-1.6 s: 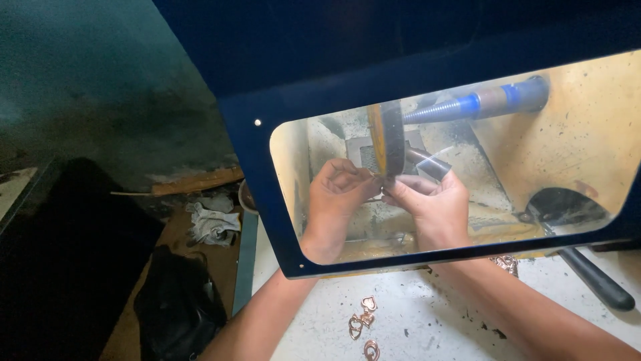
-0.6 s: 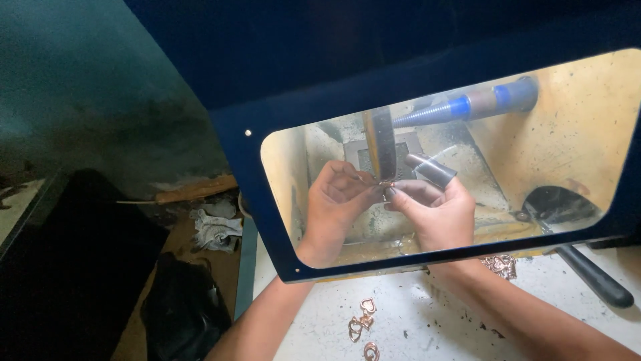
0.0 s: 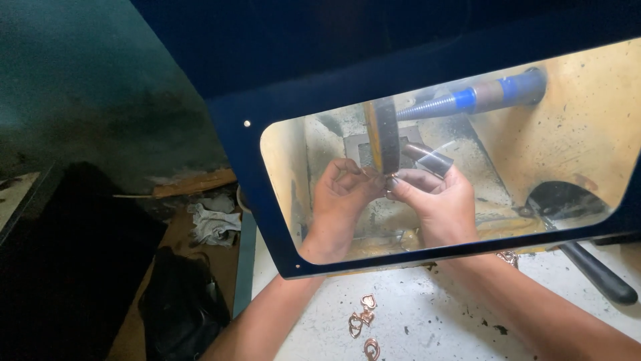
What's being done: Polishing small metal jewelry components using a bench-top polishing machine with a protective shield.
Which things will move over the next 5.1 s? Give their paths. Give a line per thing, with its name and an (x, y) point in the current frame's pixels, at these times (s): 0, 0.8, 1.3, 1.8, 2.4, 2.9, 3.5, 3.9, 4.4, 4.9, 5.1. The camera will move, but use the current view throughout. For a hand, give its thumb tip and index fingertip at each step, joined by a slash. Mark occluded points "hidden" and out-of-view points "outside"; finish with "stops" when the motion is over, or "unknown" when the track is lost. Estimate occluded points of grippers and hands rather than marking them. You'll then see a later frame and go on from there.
left hand: (384, 181)/(363, 170) (375, 180)/(351, 170) (384, 193)/(355, 178) (385, 192)/(360, 175) (383, 191)/(366, 174) (380, 185)/(366, 171) (377, 183)/(363, 168) (379, 193)/(365, 172) (385, 194)/(380, 176) (388, 179)/(386, 168) (388, 180)/(385, 171)
right hand: (383, 184)/(406, 154) (375, 180)/(400, 151) (383, 188)/(401, 160) (386, 189)/(404, 158) (387, 184)/(407, 152) (386, 185)/(407, 150) (386, 183)/(411, 154) (383, 183)/(410, 149) (382, 181)/(398, 158) (389, 180)/(419, 141) (392, 177)/(424, 142)

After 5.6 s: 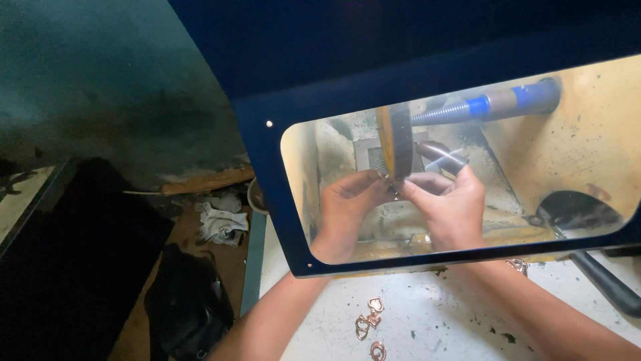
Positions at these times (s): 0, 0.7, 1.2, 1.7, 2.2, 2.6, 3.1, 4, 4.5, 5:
left hand: (395, 179)/(392, 170) (396, 196)/(385, 182) (397, 188)/(377, 176) (386, 184)/(365, 176) (396, 196)/(378, 183) (394, 186)/(374, 178) (394, 187)/(375, 179) (395, 194)/(369, 186) (391, 191)/(377, 184) (390, 187)/(373, 181)
right hand: (387, 181)/(425, 151) (397, 188)/(409, 172) (405, 186)/(432, 148) (389, 182)/(417, 154) (401, 196)/(433, 143) (391, 189)/(416, 152) (391, 185)/(423, 155) (397, 188)/(428, 158) (397, 189)/(423, 155) (385, 180)/(416, 157)

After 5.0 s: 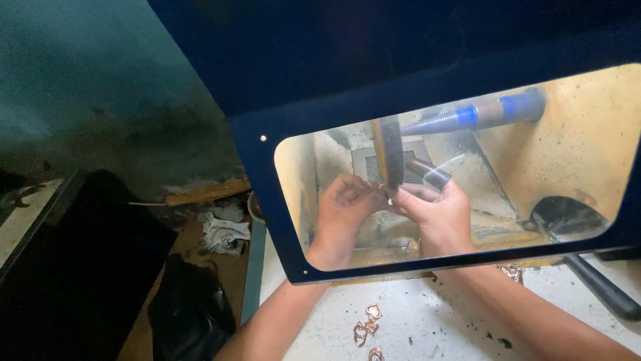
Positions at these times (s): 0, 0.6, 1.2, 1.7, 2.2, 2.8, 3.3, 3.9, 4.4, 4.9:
left hand: (385, 194)/(368, 189) (389, 204)/(372, 189) (386, 195)/(369, 185) (376, 191)/(361, 181) (381, 194)/(370, 187) (383, 197)/(374, 192) (382, 191)/(375, 182) (376, 188)/(370, 179) (373, 185)/(360, 180) (376, 207)/(368, 196)
right hand: (379, 188)/(410, 165) (394, 205)/(417, 159) (388, 199)/(411, 155) (379, 191)/(412, 166) (367, 212)/(380, 196) (383, 207)/(389, 224) (388, 199)/(381, 205) (385, 196)/(379, 204) (383, 190)/(377, 195) (383, 217)/(379, 238)

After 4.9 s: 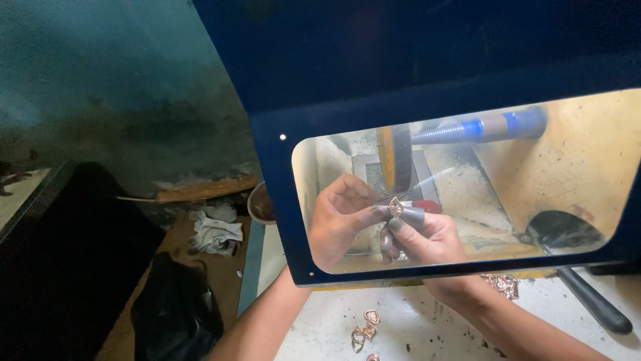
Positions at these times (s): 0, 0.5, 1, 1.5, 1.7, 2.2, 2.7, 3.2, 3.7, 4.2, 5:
small rose-gold metal jewelry piece: (395, 207) (387, 193) (388, 193) (385, 195) (383, 192) (389, 206) (393, 200) (381, 192) (384, 193) (396, 204) (391, 199)
left hand: (384, 210)/(375, 199) (378, 192)/(368, 189) (381, 192)/(372, 188) (381, 194)/(369, 190) (378, 192)/(366, 189) (386, 205)/(370, 193) (389, 202)/(374, 191) (383, 191)/(372, 183) (379, 195)/(365, 186) (392, 203)/(377, 192) (388, 191)/(374, 193)
right hand: (389, 220)/(383, 241) (385, 198)/(376, 207) (382, 196)/(383, 215) (375, 201)/(378, 220) (381, 199)/(381, 215) (386, 212)/(378, 235) (392, 205)/(387, 230) (378, 198)/(380, 212) (378, 201)/(378, 223) (393, 210)/(385, 234) (394, 202)/(385, 216)

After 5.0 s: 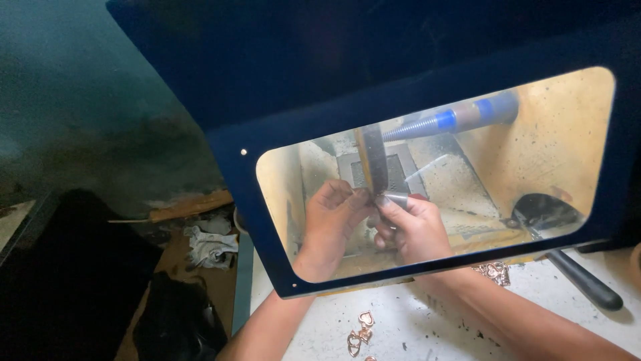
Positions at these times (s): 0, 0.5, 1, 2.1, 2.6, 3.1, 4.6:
right hand: (377, 201)/(370, 215) (371, 213)/(365, 226) (376, 213)/(367, 226) (381, 201)/(378, 202) (380, 198)/(381, 198) (363, 201)/(371, 206) (384, 204)/(384, 205)

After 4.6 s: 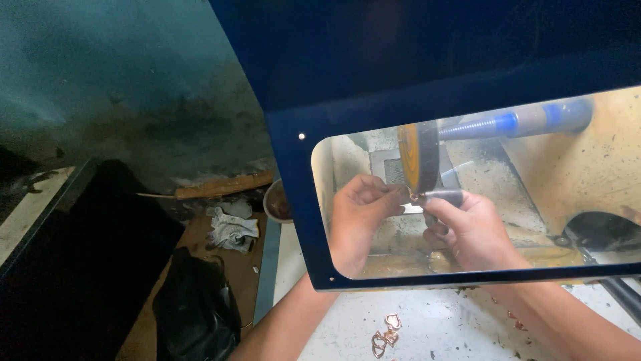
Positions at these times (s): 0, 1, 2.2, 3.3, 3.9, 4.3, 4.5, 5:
left hand: (406, 192)/(392, 188) (408, 201)/(390, 187) stops
right hand: (421, 204)/(419, 206) (412, 206)/(414, 211) (427, 194)/(423, 204) (424, 206)/(417, 220) (412, 212)/(405, 217) (415, 201)/(409, 206) (411, 199)/(404, 207) (407, 198)/(404, 210)

